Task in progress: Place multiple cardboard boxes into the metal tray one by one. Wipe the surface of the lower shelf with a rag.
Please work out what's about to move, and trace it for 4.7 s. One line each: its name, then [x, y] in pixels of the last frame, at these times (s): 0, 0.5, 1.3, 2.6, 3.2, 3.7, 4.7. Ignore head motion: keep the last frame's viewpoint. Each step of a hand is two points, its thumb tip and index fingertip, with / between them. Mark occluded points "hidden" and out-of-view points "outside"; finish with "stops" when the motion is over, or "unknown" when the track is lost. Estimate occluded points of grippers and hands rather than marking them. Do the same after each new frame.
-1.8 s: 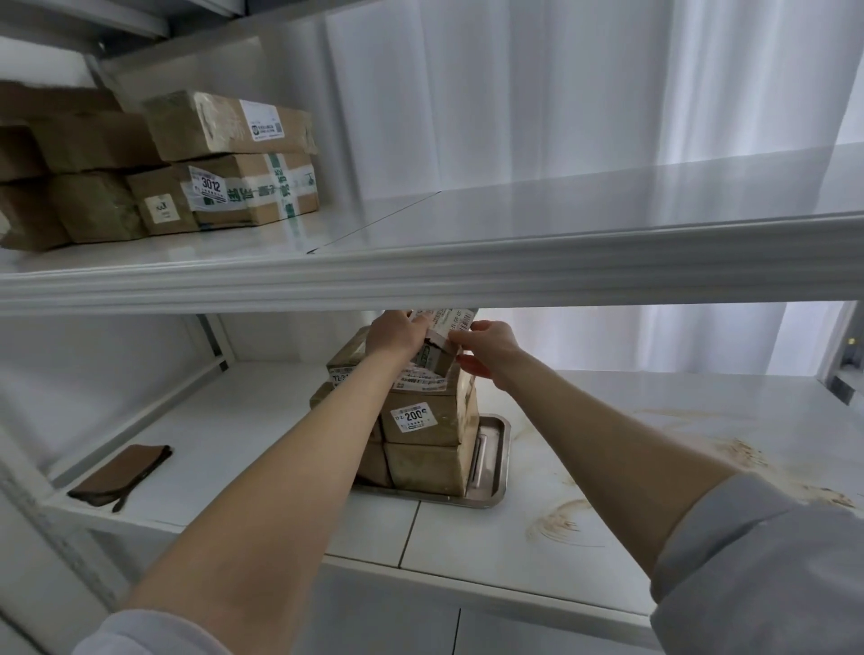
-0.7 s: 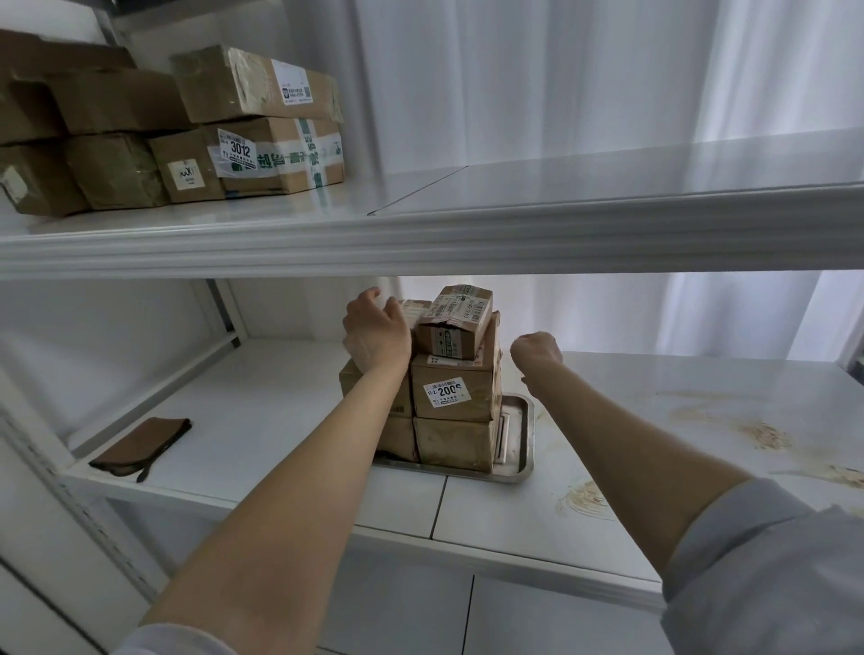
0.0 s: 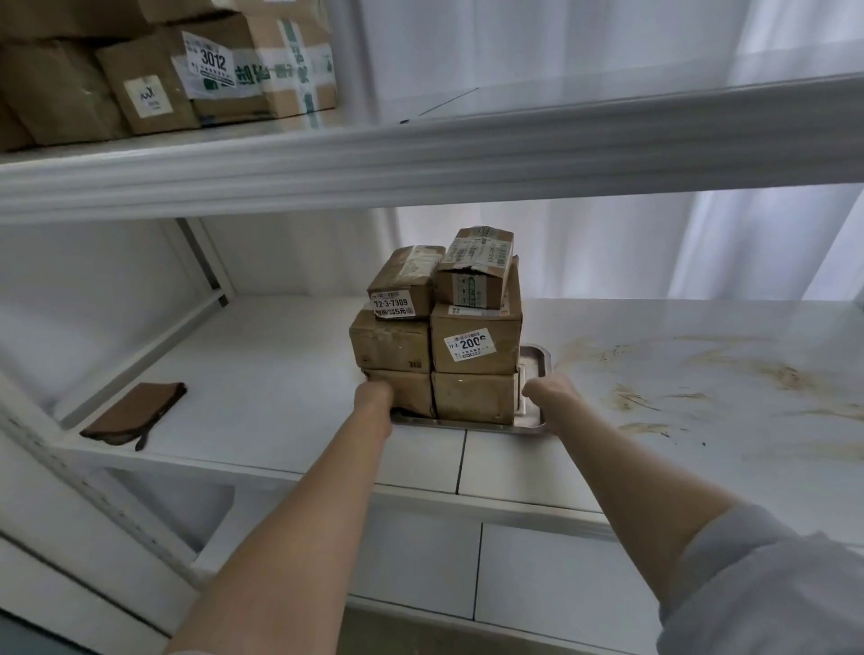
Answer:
small cardboard box with white labels: [475, 267] [450, 255] [442, 254] stops
metal tray with stacked cardboard boxes: [456, 390] [436, 374] stops
brown rag: [135, 412] [135, 412] [135, 412] [161, 410] [408, 469] [543, 487] [615, 490]
left hand: [381, 390]/[378, 389] [369, 381]/[371, 381] [357, 410]/[345, 414] [190, 419]/[193, 415] [435, 454]/[439, 446] [540, 459]/[559, 455] [540, 433]/[525, 417]
right hand: [525, 395]/[531, 400] [505, 382]/[508, 385] [454, 401]/[443, 401] [247, 385]/[239, 386] [456, 425]/[453, 430] [569, 465]/[571, 464] [628, 446]/[611, 435]

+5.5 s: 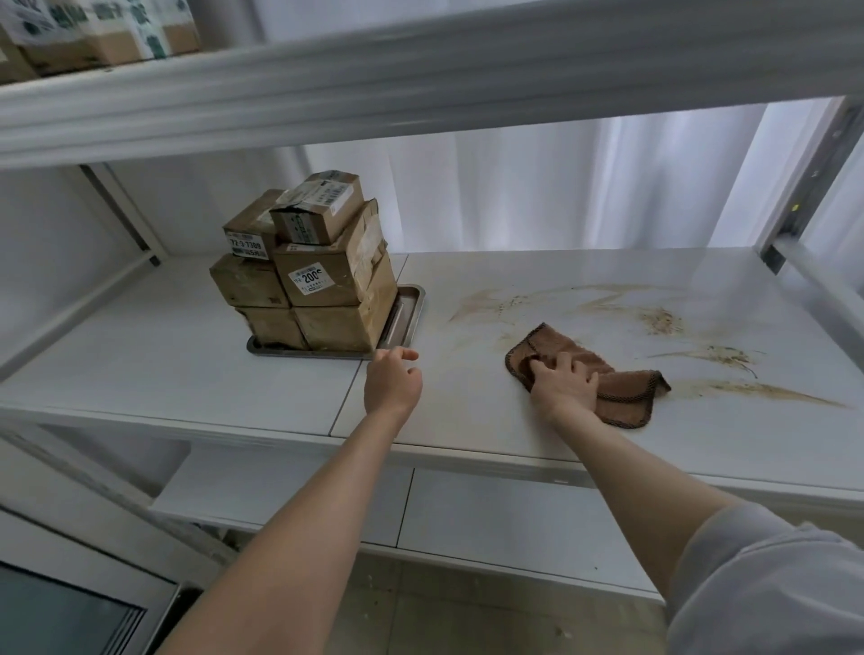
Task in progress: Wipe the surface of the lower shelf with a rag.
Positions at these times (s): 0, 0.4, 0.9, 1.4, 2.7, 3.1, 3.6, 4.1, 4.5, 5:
brown rag: [587, 378] [434, 378] [477, 380] [500, 378] [782, 414] [653, 394] outside [680, 385] [722, 392] [714, 382]
left hand: [406, 365]/[411, 353] [352, 381]/[358, 370] [414, 367]/[418, 354] [371, 381]/[376, 367] [580, 383]/[583, 367] [596, 369]/[599, 358] [669, 383]/[674, 367] [599, 363]/[603, 352] [633, 371]/[637, 359] [582, 368]/[587, 359]
right hand: [547, 380]/[533, 362] [398, 398]/[372, 381] [458, 404]/[437, 394] [469, 400]/[444, 369] [726, 407]/[730, 383] [587, 412]/[576, 380] [832, 419]/[851, 398] [635, 393]/[625, 367] [713, 400]/[689, 380] [665, 386]/[653, 355]

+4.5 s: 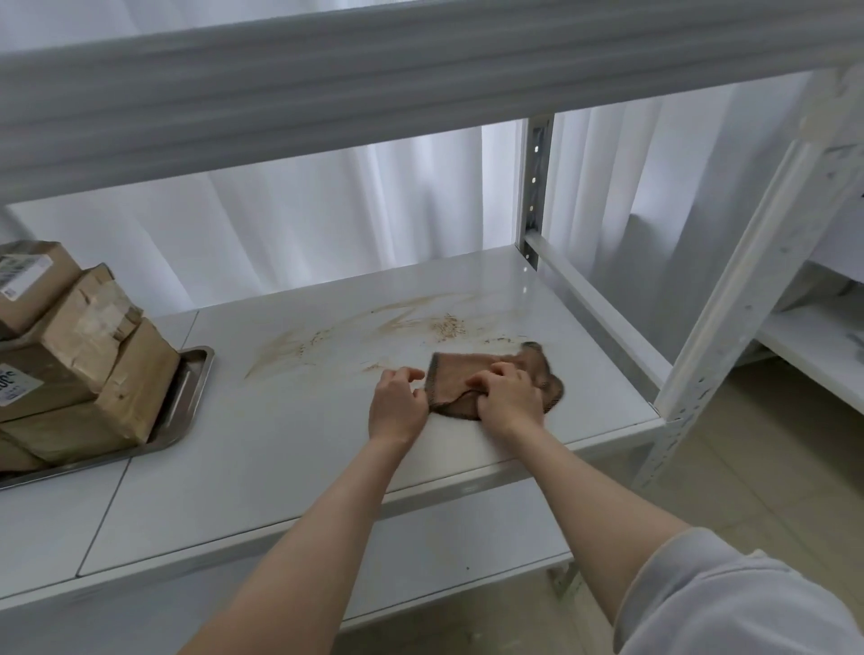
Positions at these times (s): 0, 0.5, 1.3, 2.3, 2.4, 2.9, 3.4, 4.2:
brown rag: [491, 382] [486, 374] [531, 350] [497, 395] [557, 393] [412, 422] [279, 474] [286, 409]
left hand: [414, 386]/[419, 372] [369, 396]/[376, 385] [367, 386]/[371, 378] [395, 389]/[403, 385] [413, 389]/[422, 385] [307, 420]/[318, 409] [220, 444]/[233, 435] [187, 428]/[192, 407]
right hand: [485, 392]/[468, 378] [449, 390]/[438, 363] [491, 355]/[496, 332] [472, 399]/[496, 375] [531, 392]/[551, 374] [366, 440]/[369, 407] [257, 490]/[228, 489] [234, 428]/[237, 404]

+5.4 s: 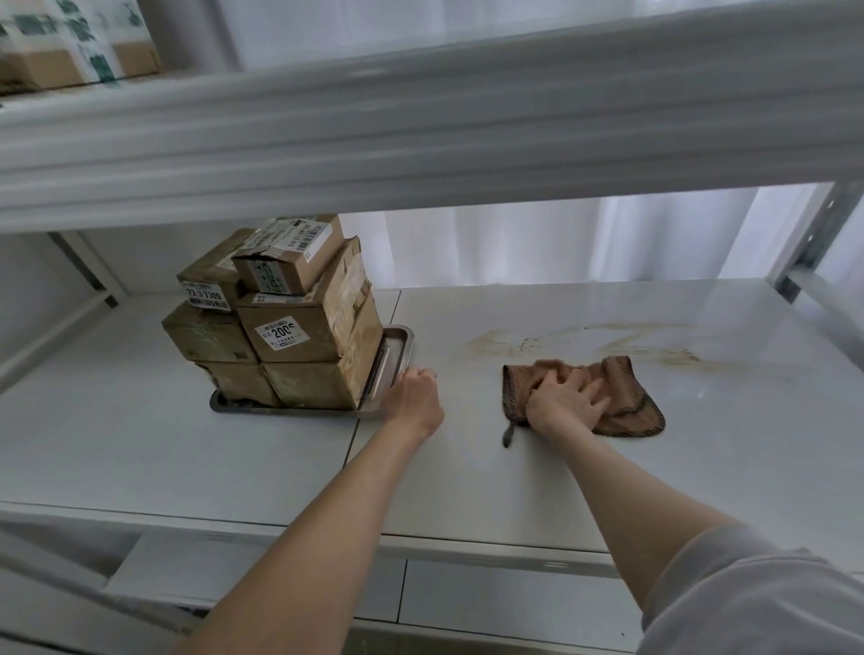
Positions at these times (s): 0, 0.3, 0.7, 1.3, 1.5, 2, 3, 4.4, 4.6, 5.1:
brown rag: [581, 397] [464, 393] [561, 395] [489, 399] [467, 406] [603, 402] outside [787, 414] [711, 397] [462, 396]
left hand: [430, 391]/[429, 370] [425, 368]/[425, 371] [462, 359]/[459, 367] [425, 381]/[427, 397] [429, 378]/[432, 387] [599, 418]/[598, 383] outside [769, 437]/[773, 405] [693, 416]/[696, 391] [446, 427]/[444, 397]
right hand: [543, 392]/[555, 371] [414, 412]/[417, 377] [542, 397]/[548, 372] [455, 413]/[440, 386] [429, 428]/[416, 404] [611, 407]/[611, 392] outside [806, 418]/[791, 395] [731, 401]/[718, 381] [459, 404]/[460, 376]

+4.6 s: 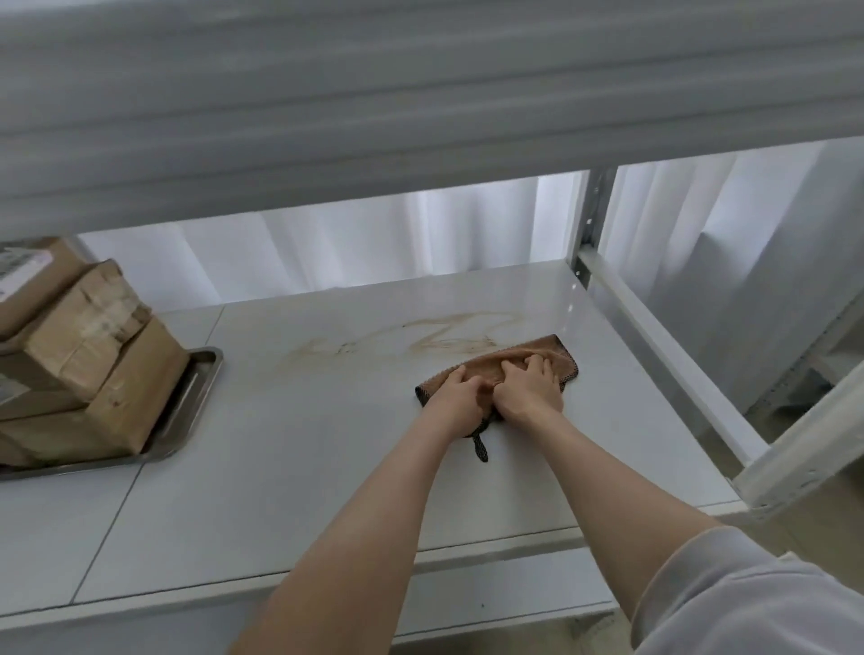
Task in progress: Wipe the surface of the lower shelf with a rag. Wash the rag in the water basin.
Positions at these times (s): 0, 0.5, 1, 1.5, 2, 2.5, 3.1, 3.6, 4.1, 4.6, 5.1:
brown rag: [497, 380] [263, 417] [266, 475] [479, 521] [462, 558] [364, 444] [249, 453] outside outside outside outside
left hand: [480, 400]/[487, 375] [242, 454]/[246, 421] [244, 499]/[261, 472] [477, 521]/[486, 513] [440, 528]/[442, 528] [346, 406]/[354, 415] [240, 409]/[240, 417] outside outside outside outside
right hand: [508, 382]/[505, 363] [256, 427]/[266, 395] [277, 487]/[258, 470] [483, 495]/[489, 494] [452, 524]/[457, 519] [390, 394]/[415, 408] [255, 425]/[255, 424] [2, 543]/outside outside outside outside

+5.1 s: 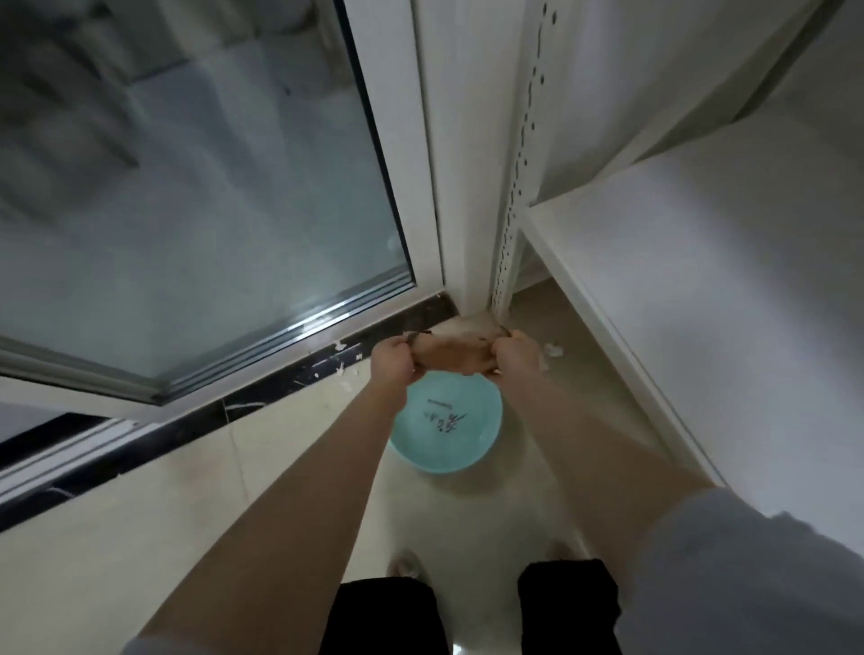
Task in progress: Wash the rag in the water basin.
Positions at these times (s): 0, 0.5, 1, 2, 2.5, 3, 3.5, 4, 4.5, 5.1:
brown rag: [455, 347] [444, 417] [449, 415] [452, 399] [448, 401] [443, 395] [445, 426] [440, 428] [451, 398] [455, 405]
left hand: [404, 350]/[415, 338] [439, 425]/[433, 403] [434, 427]/[430, 421] [456, 392]/[446, 374] [444, 372]/[444, 379] [421, 383]/[426, 387] [428, 428]/[427, 418] [445, 430]/[442, 417] [444, 383]/[450, 380] [454, 379]/[447, 383]
right hand: [496, 354]/[491, 339] [456, 412]/[453, 400] [465, 423]/[465, 397] [458, 375]/[446, 400] [442, 380]/[446, 391] [455, 386]/[460, 382] [464, 425]/[463, 412] [430, 405]/[431, 407] [458, 377]/[443, 395] [447, 383]/[454, 396]

